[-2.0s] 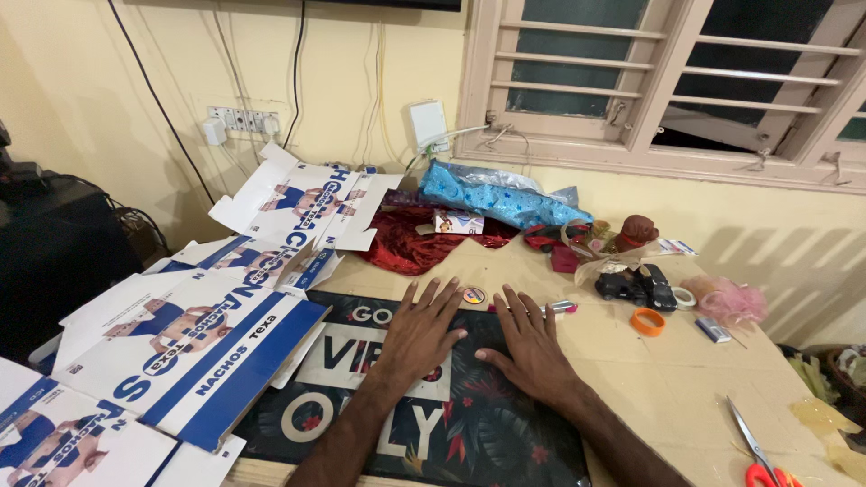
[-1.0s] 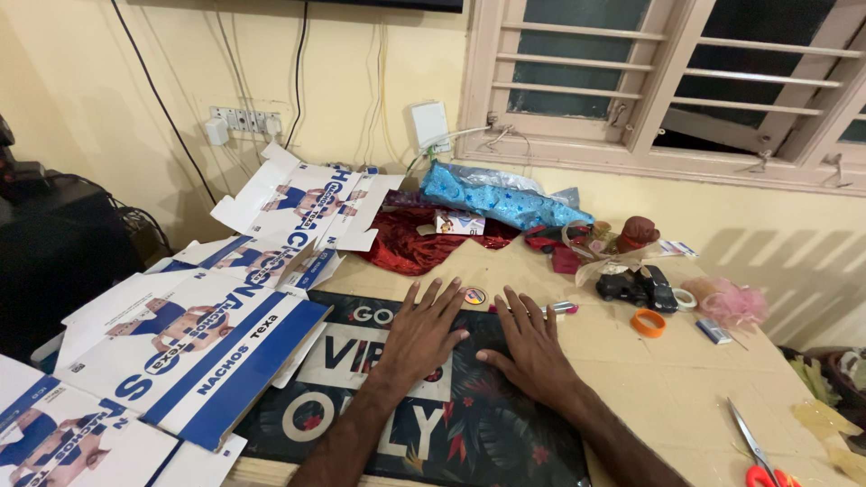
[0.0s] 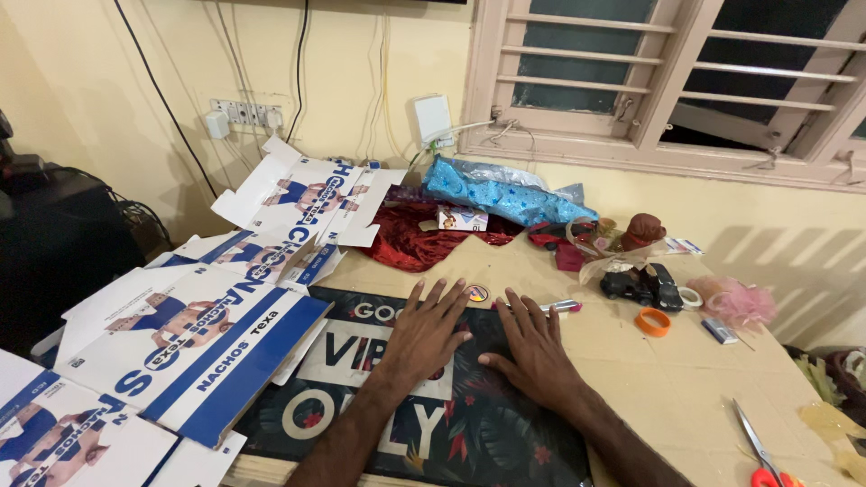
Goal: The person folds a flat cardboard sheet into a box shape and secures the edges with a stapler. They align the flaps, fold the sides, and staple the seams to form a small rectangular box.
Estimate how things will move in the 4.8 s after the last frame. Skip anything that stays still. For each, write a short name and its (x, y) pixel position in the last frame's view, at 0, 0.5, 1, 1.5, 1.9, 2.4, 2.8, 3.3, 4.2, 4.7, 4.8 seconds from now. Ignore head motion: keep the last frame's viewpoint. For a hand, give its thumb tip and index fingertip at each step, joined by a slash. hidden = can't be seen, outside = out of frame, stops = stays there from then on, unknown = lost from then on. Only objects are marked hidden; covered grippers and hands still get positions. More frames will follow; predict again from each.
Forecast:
silver and pink stapler: (560, 307) (560, 307) (560, 307) (560, 307) (522, 310) (508, 321) (501, 314) (502, 311) (508, 301) stops
left hand: (471, 335)/(465, 293) (469, 336)/(465, 294) (470, 340)/(463, 296) (470, 340)/(464, 297) (470, 333)/(456, 336) (479, 328)/(470, 312) (477, 314)/(480, 302) (475, 304)/(480, 291) (470, 298)/(469, 285) stops
right hand: (482, 359)/(504, 301) (482, 361)/(503, 302) (481, 362)/(500, 301) (482, 363)/(500, 301) (520, 318)/(525, 276) (529, 324)/(526, 320) (509, 327)/(508, 309) (508, 326)/(507, 308) (519, 309)/(521, 284) (519, 308)/(519, 295) (517, 308)/(519, 295)

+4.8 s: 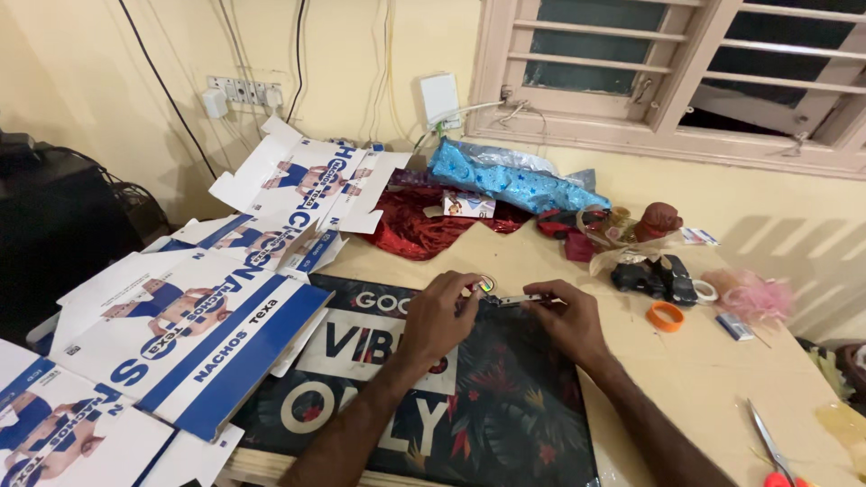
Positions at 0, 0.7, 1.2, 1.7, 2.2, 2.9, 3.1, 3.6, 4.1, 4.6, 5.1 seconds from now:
silver and pink stapler: (514, 299) (512, 310) (500, 318) (506, 318) (537, 310) (528, 304) (534, 305) (541, 306) (544, 295) (585, 284) (594, 301)
white and blue flattened cardboard box: (187, 314) (187, 314) (187, 314) (187, 314) (188, 330) (215, 322) (216, 322) (205, 314) (246, 295) (246, 291) (248, 283)
left hand: (478, 291)/(478, 277) (482, 309)/(482, 292) (466, 321)/(467, 307) (346, 305)/(322, 270) (328, 323)/(322, 306) (376, 315)/(367, 322) (324, 265)/(314, 241) (304, 239)/(298, 237) (338, 227)/(330, 229) (346, 227)/(338, 226) (362, 215)/(351, 209)
right hand: (528, 305)/(530, 292) (525, 319)/(524, 301) (509, 325)/(507, 305) (531, 327)/(528, 311) (563, 331)/(565, 303) (552, 334)/(553, 306) (556, 333)/(558, 302) (576, 320)/(577, 313) (579, 302)/(579, 291) (610, 297)/(612, 286) (612, 312)/(614, 304)

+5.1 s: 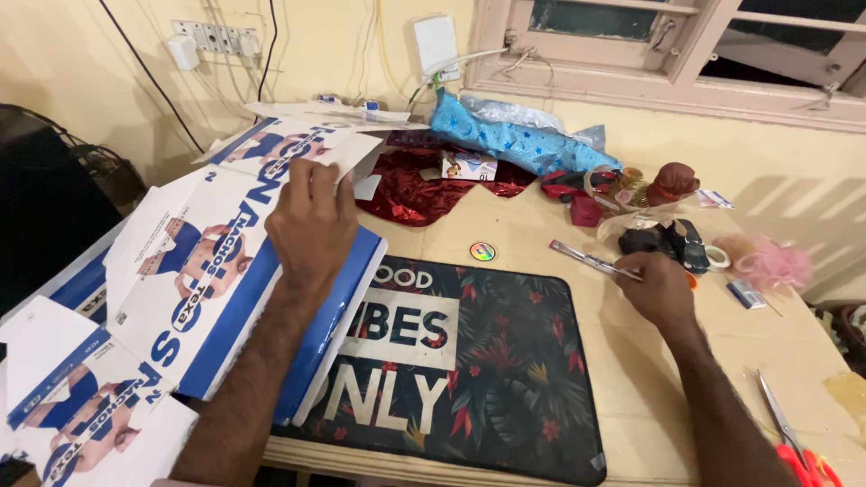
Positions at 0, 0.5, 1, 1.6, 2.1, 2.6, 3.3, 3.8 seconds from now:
white and blue flattened cardboard box: (216, 260) (229, 273) (242, 287) (240, 272) (269, 306) (274, 309) (256, 316) (265, 315)
left hand: (348, 176)/(335, 170) (369, 173)/(352, 175) (368, 184)/(355, 186) (374, 190)/(364, 190) (397, 203)/(387, 207) (389, 227)/(384, 222) (384, 234)/(373, 227) (385, 241)/(379, 235)
right hand: (617, 276)/(620, 268) (596, 278)/(603, 265) (591, 282)/(595, 270) (587, 275)/(593, 261) (492, 317)/(488, 283) (459, 304)/(452, 252) (442, 312)/(431, 252) (434, 314)/(421, 251)

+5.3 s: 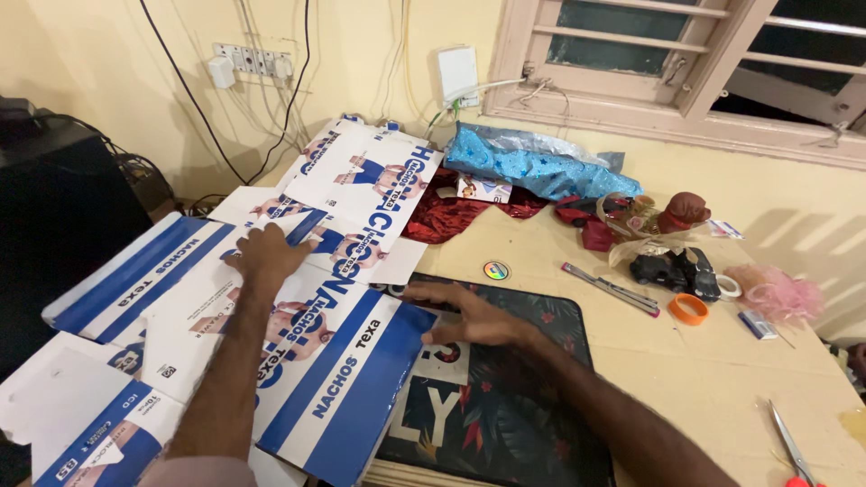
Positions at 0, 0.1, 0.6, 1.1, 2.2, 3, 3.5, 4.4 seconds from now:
white and blue flattened cardboard box: (291, 331) (286, 333) (286, 336) (276, 329) (394, 247) (419, 243) (452, 298) (453, 295)
left hand: (317, 248)/(277, 239) (297, 245)/(253, 230) (281, 240)/(263, 231) (279, 166)/(265, 154) (466, 45)/(467, 33) (448, 73)/(460, 51) (422, 211)/(414, 190) (325, 267)/(292, 252)
right hand: (424, 342)/(403, 293) (419, 334)/(409, 295) (412, 355)/(391, 293) (395, 350)/(385, 284) (538, 322)/(543, 276) (677, 195)/(694, 156) (644, 252)/(667, 243) (650, 292)/(668, 270)

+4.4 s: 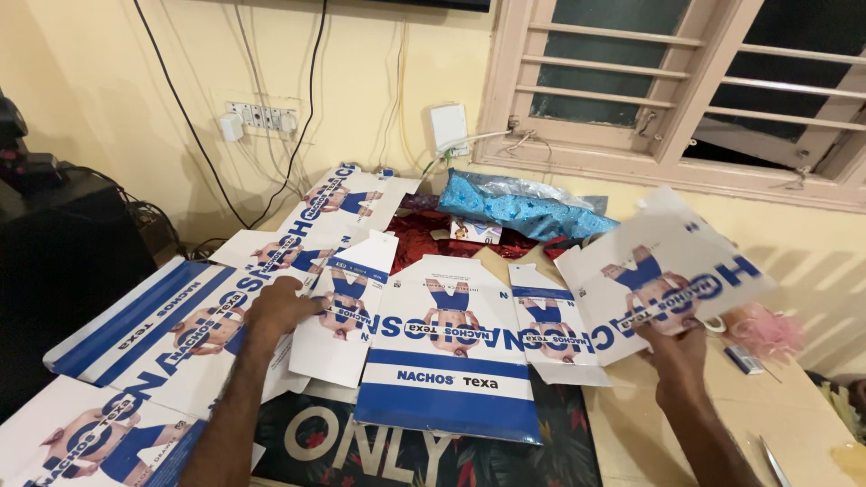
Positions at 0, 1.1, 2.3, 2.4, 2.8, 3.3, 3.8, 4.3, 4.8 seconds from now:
left hand: (327, 304)/(296, 289) (318, 270)/(319, 280) (394, 300)/(400, 282) (401, 305)/(405, 288) (408, 301)/(409, 296) (416, 301)/(404, 299) (416, 305)/(411, 308) (364, 270)/(362, 266) (391, 295)/(379, 284)
right hand: (637, 326)/(653, 306) (650, 315)/(710, 288) (409, 317)/(410, 298) (417, 318)/(416, 298) (416, 322)/(419, 297) (418, 329)/(440, 280) (418, 331)/(446, 276) (414, 323)/(427, 292) (406, 345)/(400, 301)

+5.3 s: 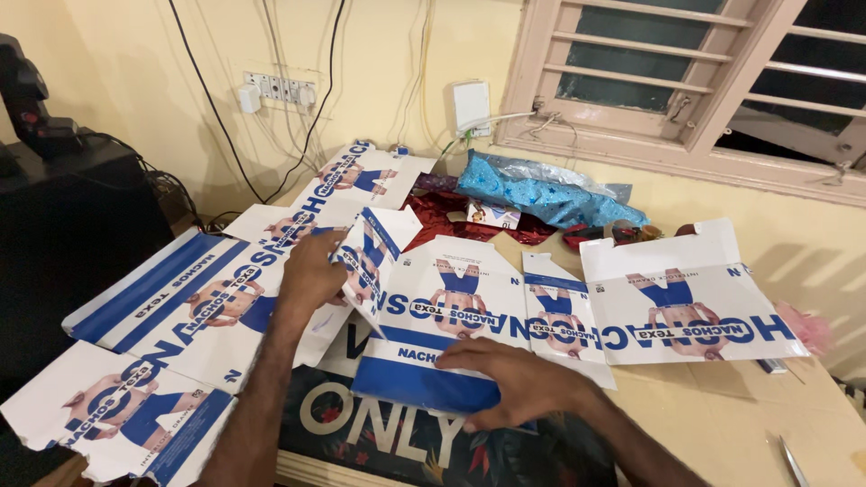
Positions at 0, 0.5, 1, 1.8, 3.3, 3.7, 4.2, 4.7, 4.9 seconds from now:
white and blue flattened cardboard box: (456, 314) (458, 304) (457, 305) (459, 320) (515, 301) (532, 284) (534, 284) (515, 323) (524, 324)
left hand: (339, 264)/(345, 236) (356, 243)/(367, 240) (386, 258)/(388, 259) (390, 268)/(365, 226) (362, 212)/(375, 209) (409, 269)/(411, 256) (473, 315)/(478, 329) (453, 239)/(424, 182) (451, 216)/(432, 165)
right hand: (468, 432)/(439, 366) (497, 344)/(472, 326) (503, 290)/(490, 277) (473, 395)/(462, 351) (770, 231)/(764, 224) (666, 158)/(683, 118) (546, 249)/(526, 186) (566, 377)/(527, 306) outside/(504, 401)

